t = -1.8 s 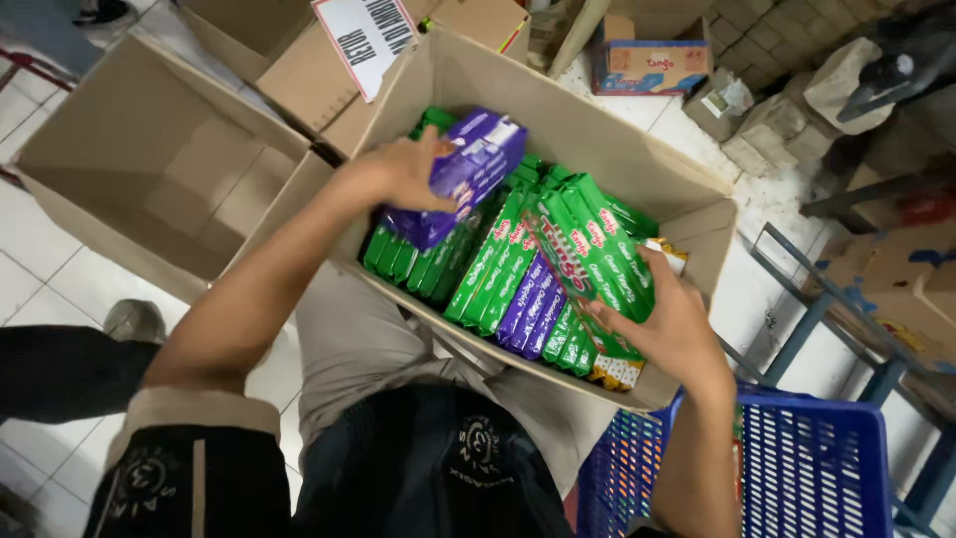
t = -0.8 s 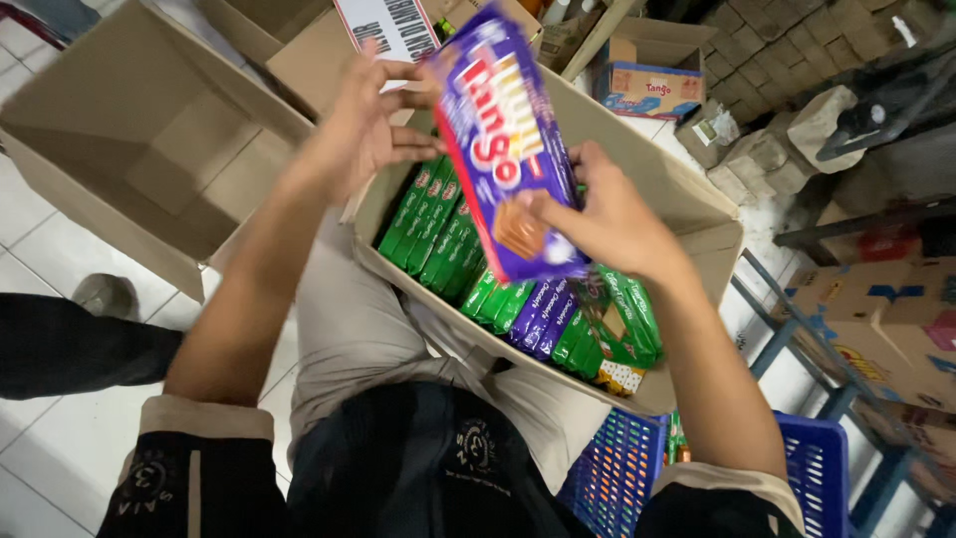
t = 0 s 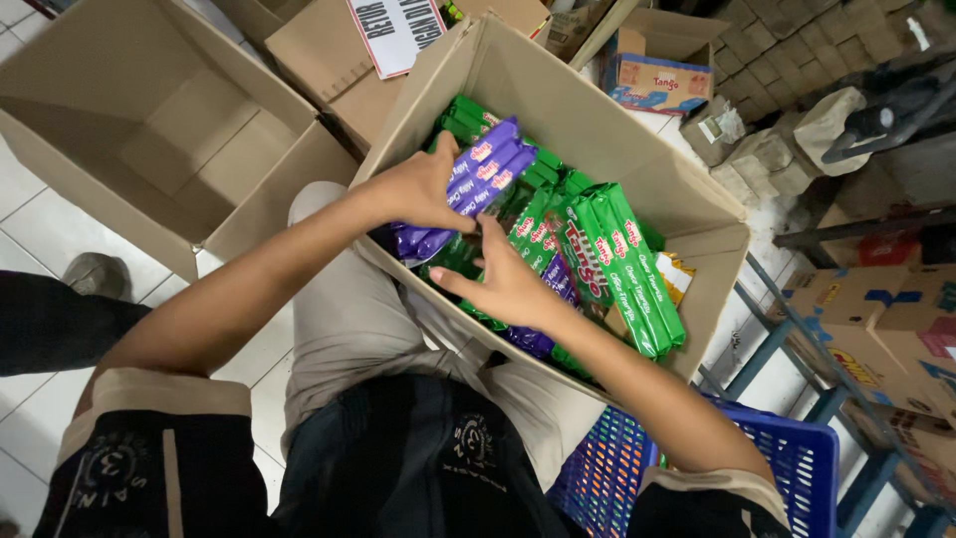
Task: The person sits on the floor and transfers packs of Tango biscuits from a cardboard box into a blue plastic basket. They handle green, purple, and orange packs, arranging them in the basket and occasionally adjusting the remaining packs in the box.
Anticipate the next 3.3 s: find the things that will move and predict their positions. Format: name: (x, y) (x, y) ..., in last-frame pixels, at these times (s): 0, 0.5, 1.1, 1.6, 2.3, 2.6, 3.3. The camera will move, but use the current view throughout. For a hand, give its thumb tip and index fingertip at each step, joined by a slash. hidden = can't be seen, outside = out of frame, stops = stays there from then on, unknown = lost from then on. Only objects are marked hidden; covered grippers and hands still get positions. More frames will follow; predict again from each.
bunch of purple Tango packs: (469, 188) (444, 174) (437, 173) (437, 173) (443, 177) (450, 182) (450, 182)
bunch of green Tango packs: (620, 269) (620, 269) (580, 203) (511, 194) (481, 222) stops
left hand: (483, 240)/(456, 169) (454, 233)/(411, 161) (584, 293)/(548, 203) (485, 249)/(492, 180) (461, 202)/(449, 147) (449, 233)/(447, 162) (440, 257)/(436, 151)
right hand: (429, 285)/(476, 224) (548, 251)/(600, 177) (572, 226)/(641, 161) (479, 193)/(537, 153) (452, 236)/(499, 190) (516, 277)/(543, 229) (779, 402)/(789, 405)

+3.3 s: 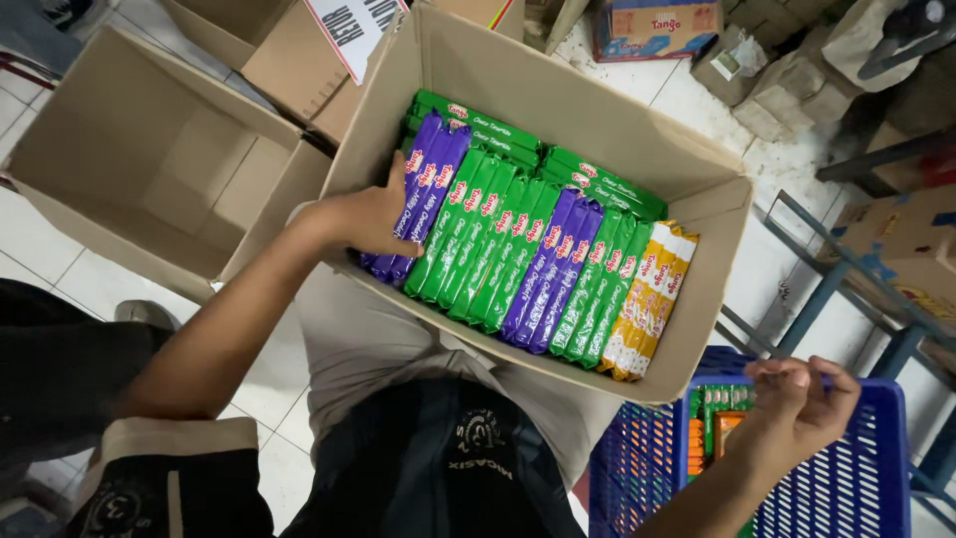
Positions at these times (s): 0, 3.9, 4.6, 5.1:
bunch of green Tango packs: hidden outside (667, 331) (493, 207)
left hand: (422, 267)/(402, 160) (607, 307)/(636, 260) (604, 363)/(631, 269) (467, 240)/(458, 202)
right hand: (803, 376)/(818, 376) outside (790, 502)/(768, 395) (816, 449)/(814, 429)

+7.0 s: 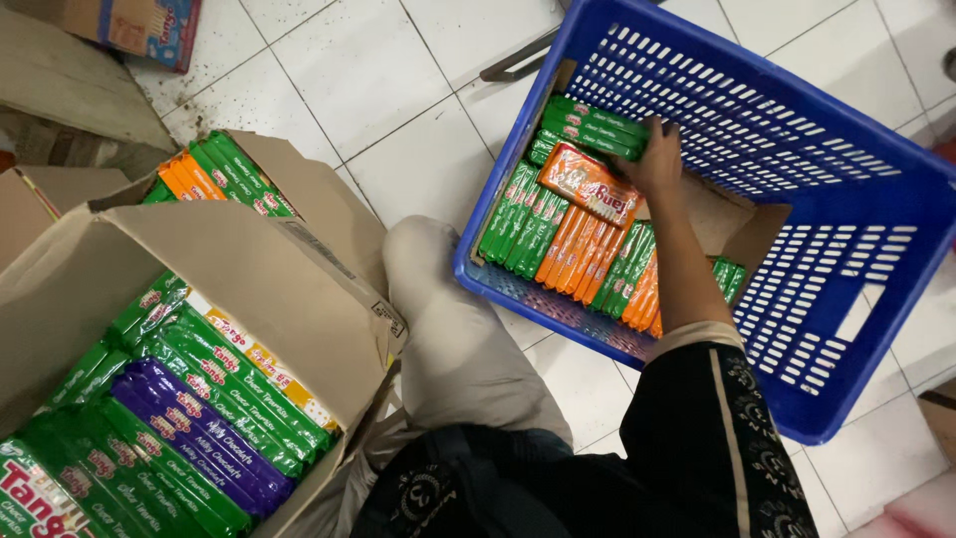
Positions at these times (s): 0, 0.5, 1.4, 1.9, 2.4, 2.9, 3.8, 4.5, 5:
bunch of green Tango packs: (42, 496) (42, 496) (42, 496) (42, 496) (72, 523) outside outside stops
bunch of green Tango packs: (595, 129) (692, 160) (166, 484) (192, 444) (194, 430) (169, 458) outside (23, 357) (66, 333)
right hand: (614, 167)/(644, 128) (739, 202)/(768, 188) (216, 528)/(191, 457) (284, 480)/(229, 406) (181, 506)/(216, 393) (125, 529)/(173, 428) (18, 534)/outside (85, 382)/outside (126, 357)/(45, 374)

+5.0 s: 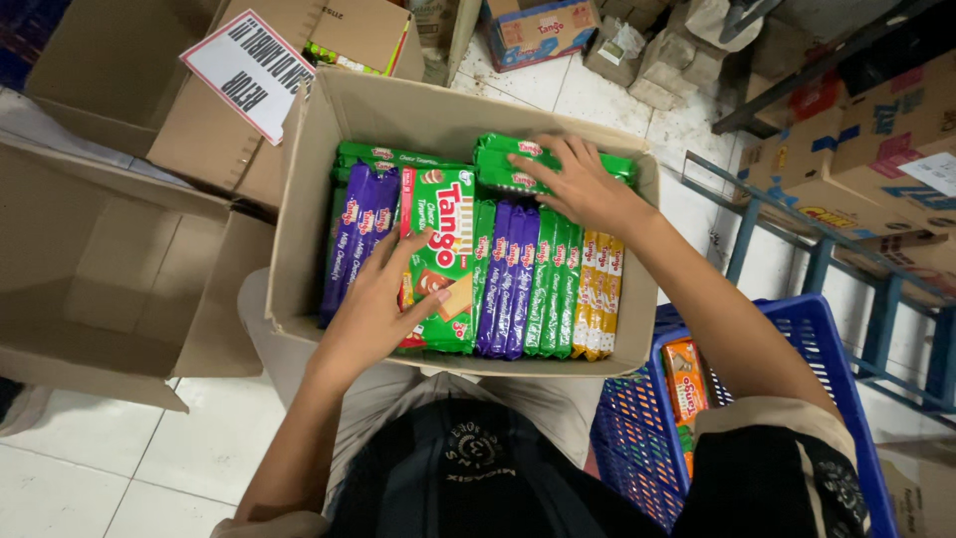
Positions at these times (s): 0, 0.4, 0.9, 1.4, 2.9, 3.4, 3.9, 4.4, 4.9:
bunch of green Tango packs: (436, 257) (436, 257) (436, 257) (438, 260) (370, 129) (393, 146) (420, 168) stops
bunch of green Tango packs: (553, 167) (554, 171) (552, 172) (554, 181) (559, 191) stops
left hand: (446, 303)/(433, 240) (447, 302)/(432, 238) (446, 303)/(432, 239) (442, 296)/(415, 220) (427, 292)/(388, 250) (423, 291)/(380, 252) (395, 287)/(350, 257) (389, 297)/(344, 264) (433, 294)/(394, 233)
right hand: (541, 205)/(512, 167) (540, 203)/(517, 168) (544, 203)/(519, 167) (541, 228)/(539, 179) (417, 175)/(385, 79) (411, 181)/(365, 148) (441, 213)/(414, 186) (855, 327)/(835, 299) (799, 454)/(816, 448)

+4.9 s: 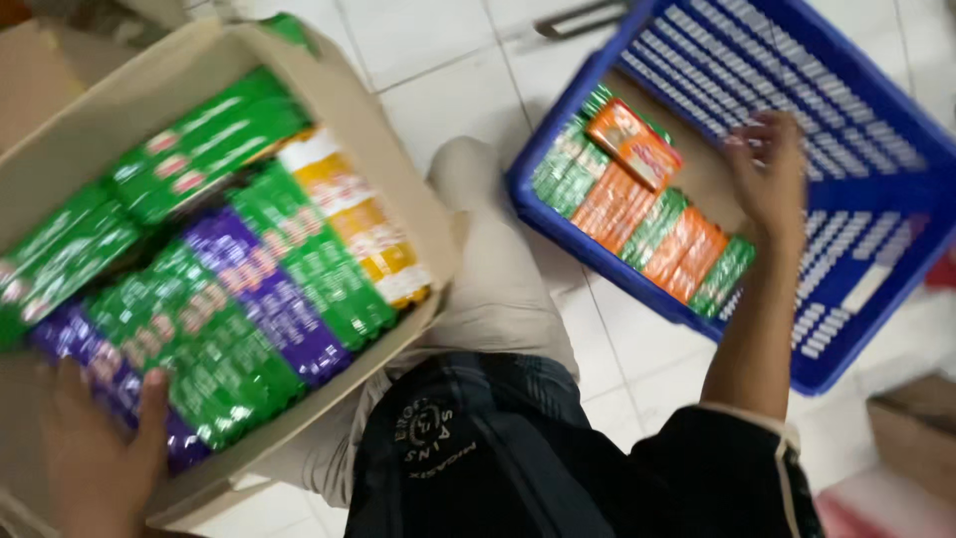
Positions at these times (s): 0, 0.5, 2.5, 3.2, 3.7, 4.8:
bunch of green Tango packs: (602, 102) (602, 102) hidden (15, 395) (1, 427) outside
orange Tango pack: (633, 143) (614, 147) hidden hidden hidden hidden
left hand: (161, 388)/(68, 367) (234, 315)/(166, 285) (84, 474)/(27, 467) (51, 511)/(48, 483) outside (18, 517)/outside
right hand: (734, 152)/(752, 128) (617, 195)/(643, 158) unknown

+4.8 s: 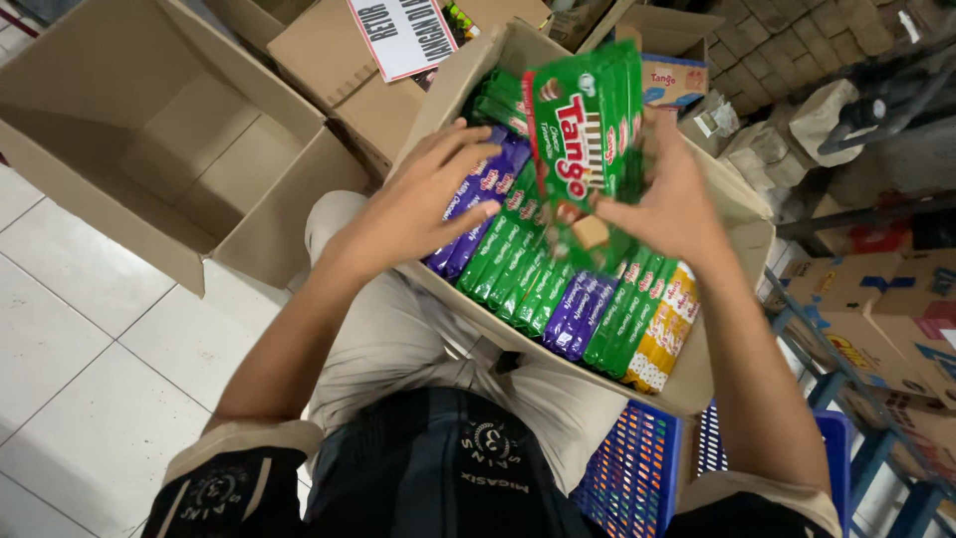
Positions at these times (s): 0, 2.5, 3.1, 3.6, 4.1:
bunch of green Tango packs: (587, 154) hidden hidden (667, 294) (632, 276)
bunch of green Tango packs: hidden outside outside (859, 536) (659, 337)
right hand: (582, 211)/(619, 127) outside outside outside (827, 286)/(827, 253)

